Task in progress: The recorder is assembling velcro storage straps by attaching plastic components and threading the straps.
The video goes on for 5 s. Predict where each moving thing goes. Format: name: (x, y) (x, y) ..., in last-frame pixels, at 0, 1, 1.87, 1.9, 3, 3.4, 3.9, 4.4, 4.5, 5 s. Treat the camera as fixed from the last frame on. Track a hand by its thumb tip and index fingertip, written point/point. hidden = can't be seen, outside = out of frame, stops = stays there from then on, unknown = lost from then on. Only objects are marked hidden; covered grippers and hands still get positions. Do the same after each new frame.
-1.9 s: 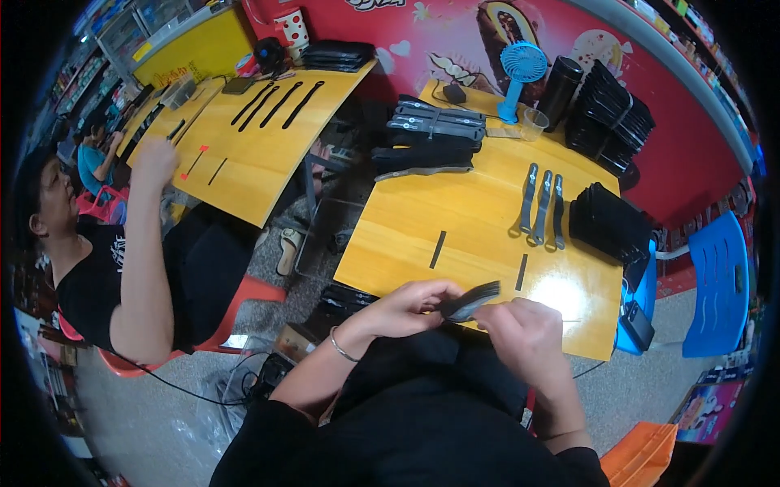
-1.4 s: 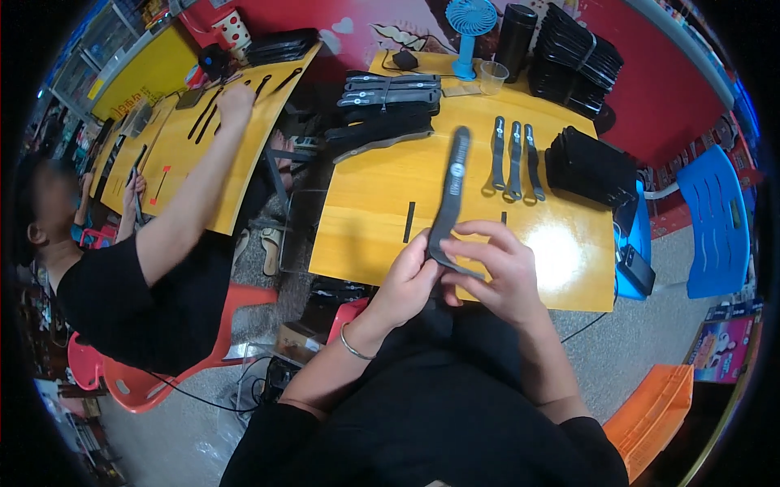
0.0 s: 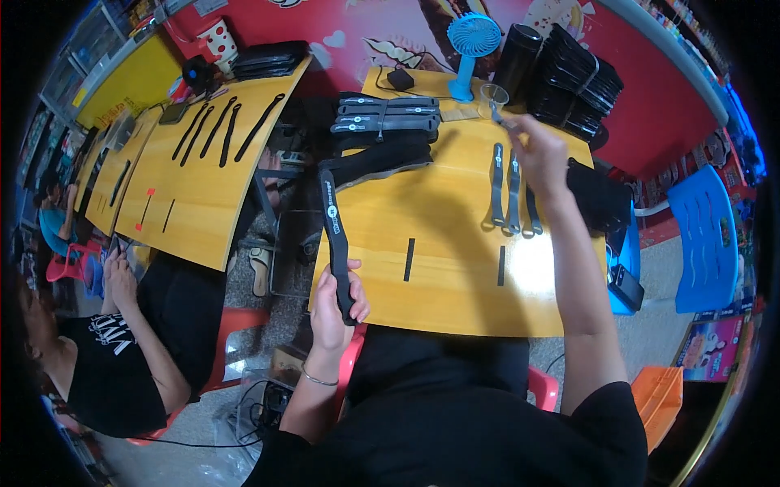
bundle of gray velcro straps: (339, 247) (344, 221) (338, 245) (338, 245) (338, 254) (330, 259) (343, 276) (337, 249) (336, 247) (352, 208)
thin wooden stick: hidden (474, 189) (443, 291) (444, 291) (439, 290) (437, 289) hidden hidden hidden hidden
gray velcro strap with logo: (497, 117) (478, 171) (480, 179) stops
left hand: (332, 270)/(359, 259) (404, 275)/(377, 227) (425, 281)/(406, 251) (425, 281)/(406, 251) (427, 278)/(405, 253) (422, 281)/(398, 254) (429, 287)/(407, 261) (435, 284)/(406, 251) (435, 282)/(407, 249) (435, 276)/(405, 231)
right hand: (515, 131)/(514, 122) (483, 194)/(481, 182) (454, 297)/(444, 267) (454, 298)/(444, 267) (451, 286)/(440, 261) (452, 293)/(441, 271) (458, 296)/(445, 275) (442, 292)/(436, 267) (440, 289)/(434, 266) (442, 278)/(435, 260)

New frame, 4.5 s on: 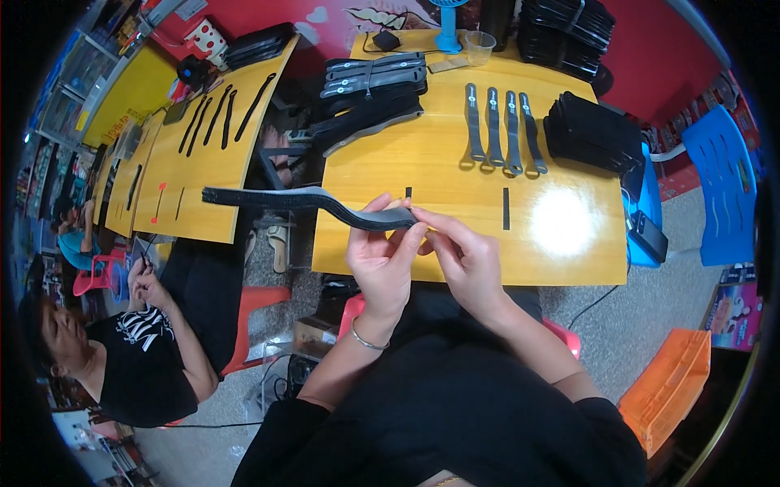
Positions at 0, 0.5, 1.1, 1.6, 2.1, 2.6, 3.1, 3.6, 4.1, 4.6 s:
bundle of gray velcro straps: (318, 197) (332, 159) (344, 142) (325, 160) (309, 198) (316, 183) (297, 185) (272, 206) (272, 208) (327, 226)
thin wooden stick: hidden hidden hidden (426, 218) (425, 234) (442, 263) (427, 268) (389, 279) (387, 242) (397, 232)
left hand: (424, 224)/(389, 192) (424, 219)/(389, 176) (420, 218)/(390, 168) (419, 225)/(392, 188) (420, 231)/(386, 200) (407, 220)/(390, 198) (374, 218)/(364, 197) (330, 228)/(321, 196) (342, 218)/(323, 183) (382, 227)/(368, 197)
right hand: (431, 233)/(421, 207) (434, 222)/(422, 202) (438, 218)/(427, 204) (457, 228)/(440, 190) (436, 235)/(433, 198) (447, 242)/(449, 184) outside outside (386, 235)/(380, 196) (397, 228)/(392, 187)

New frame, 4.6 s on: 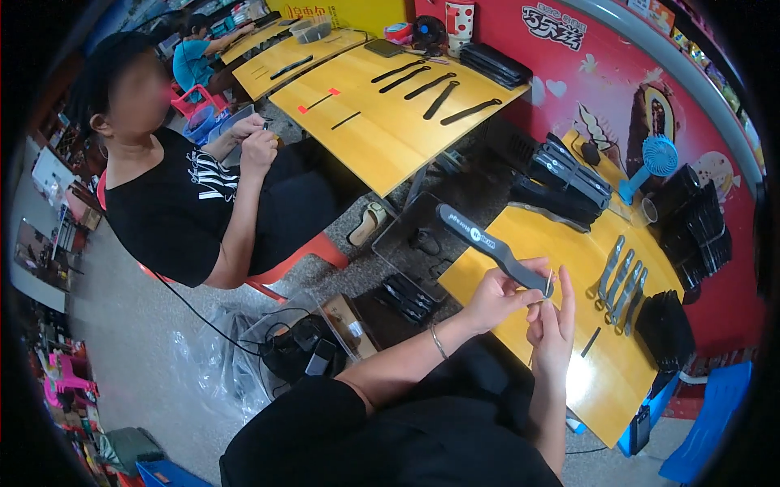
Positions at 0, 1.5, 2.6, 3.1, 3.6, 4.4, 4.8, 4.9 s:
bundle of gray velcro straps: (502, 253) (507, 227) (541, 214) (549, 238) (553, 239) (546, 270) (573, 317) (562, 318)
thin wooden stick: (545, 298) (540, 286) (545, 285) (553, 296) (559, 321) (557, 333) (587, 319) (612, 303)
gray velcro strap with logo: hidden hidden hidden hidden hidden hidden (581, 326) (604, 317)
left hand: (542, 287)/(548, 259) (535, 276)/(541, 245) (545, 285)/(547, 269) (536, 307)/(537, 307) (543, 309)/(543, 308) (551, 344)/(555, 326) (544, 337)/(543, 349) (523, 334)/(517, 349)
right hand: (550, 296)/(563, 266) (548, 294)/(559, 273) (553, 295)/(552, 286) (565, 307)/(566, 300) (564, 331)/(570, 319) (556, 335)/(556, 329) (599, 318)/(597, 317) (640, 304)/(636, 304)

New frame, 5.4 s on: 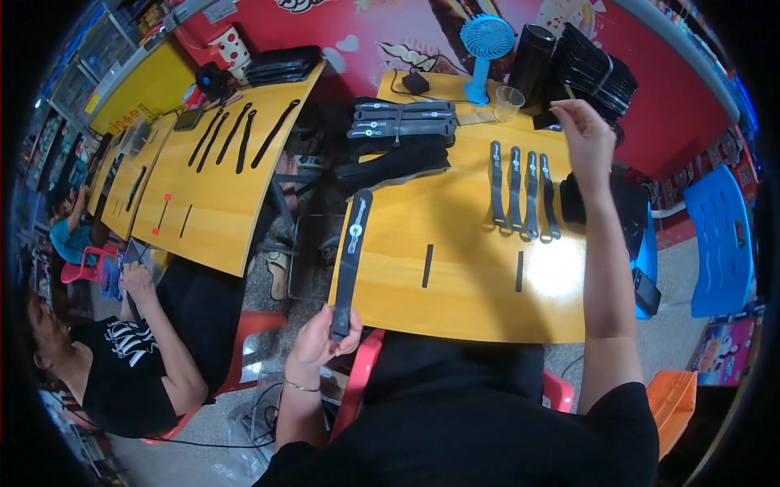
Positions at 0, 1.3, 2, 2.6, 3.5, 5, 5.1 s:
bundle of gray velcro straps: (349, 263) (312, 238) (318, 240) (336, 222) (346, 209) (354, 203) (357, 204)
thin wooden stick: (569, 94) (409, 256) (406, 251) (420, 250) (414, 274) (428, 239) (428, 241)
gray velcro strap with logo: (545, 119) (468, 169) stops
left hand: (336, 304)/(358, 324) (382, 241)/(383, 218) (389, 242)/(386, 221) (394, 226)/(397, 208) (398, 225)/(407, 209) (407, 227)/(415, 217) (410, 228)/(418, 220)
right hand: (560, 107)/(559, 100) (429, 270)/(415, 233) (438, 267)/(416, 239) (426, 253)/(423, 251) (417, 251)/(410, 251) (432, 240)/(430, 230) (436, 241)/(433, 232)

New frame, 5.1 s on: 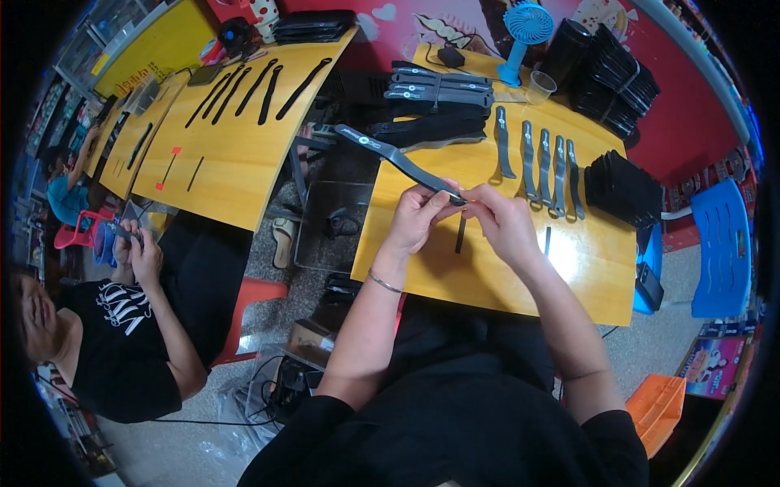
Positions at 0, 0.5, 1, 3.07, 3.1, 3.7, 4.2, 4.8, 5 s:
bundle of gray velcro straps: (396, 158) (414, 148) (433, 133) (544, 282) (540, 282) (556, 312) (517, 241) (478, 207) (463, 193)
thin wooden stick: (468, 202) (471, 201) (474, 203) hidden hidden hidden hidden (594, 230) (599, 235)
gray velcro strap with logo: hidden hidden hidden (614, 297) (612, 304) (636, 299) (687, 275) (626, 235) (629, 239)
left hand: (448, 189)/(457, 181) (453, 187)/(458, 185) (464, 202)/(464, 198) (513, 337)/(500, 339) (511, 334)/(503, 336) (526, 324)/(513, 333) (499, 276)/(513, 288) (500, 261)/(504, 232) (502, 253)/(503, 220)
right hand: (476, 203)/(474, 194) (475, 202)/(474, 197) (481, 205)/(478, 201) (620, 255)/(613, 254) (604, 265)/(596, 264) (673, 284)/(665, 283) (689, 279)/(692, 272) (593, 227)/(600, 222) (600, 235)/(605, 223)

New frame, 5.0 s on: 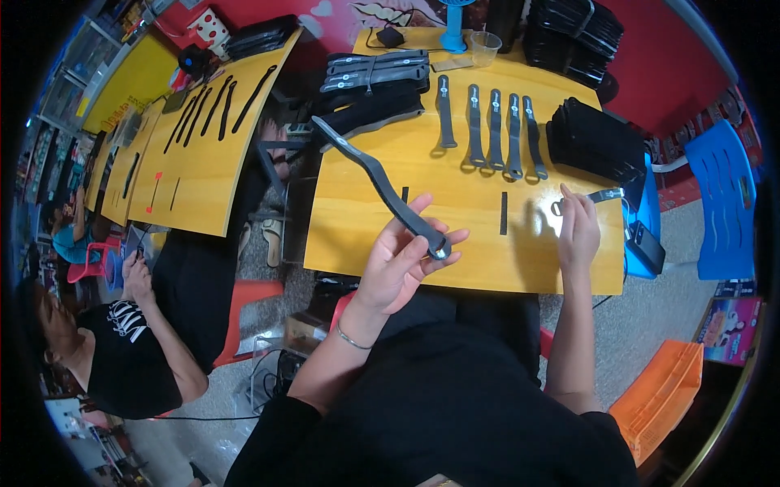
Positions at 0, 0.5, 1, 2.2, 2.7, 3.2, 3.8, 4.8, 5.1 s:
bundle of gray velcro straps: (377, 175) (341, 175) (337, 178) (334, 247) (342, 262) (328, 215) (354, 133) (398, 142) (425, 142)
thin wooden stick: (564, 197) (442, 236) (443, 236) (430, 223) (426, 221) (425, 209) (422, 204) (430, 219) (452, 225)
left hand: (425, 230)/(430, 195) (420, 214)/(409, 180) (419, 214)/(406, 184) (412, 212)/(397, 193) (413, 214)/(398, 197) (416, 213)/(407, 188) (416, 203)/(404, 175) (435, 221)/(425, 223) (445, 234)/(430, 236)
right hand: (565, 198)/(571, 183) (457, 244)/(449, 207) (460, 244)/(444, 215) (435, 228)/(428, 198) (432, 222)/(428, 194) (434, 214)/(433, 196) (431, 211)/(428, 198) (444, 222)/(438, 219) (469, 225)/(465, 221)

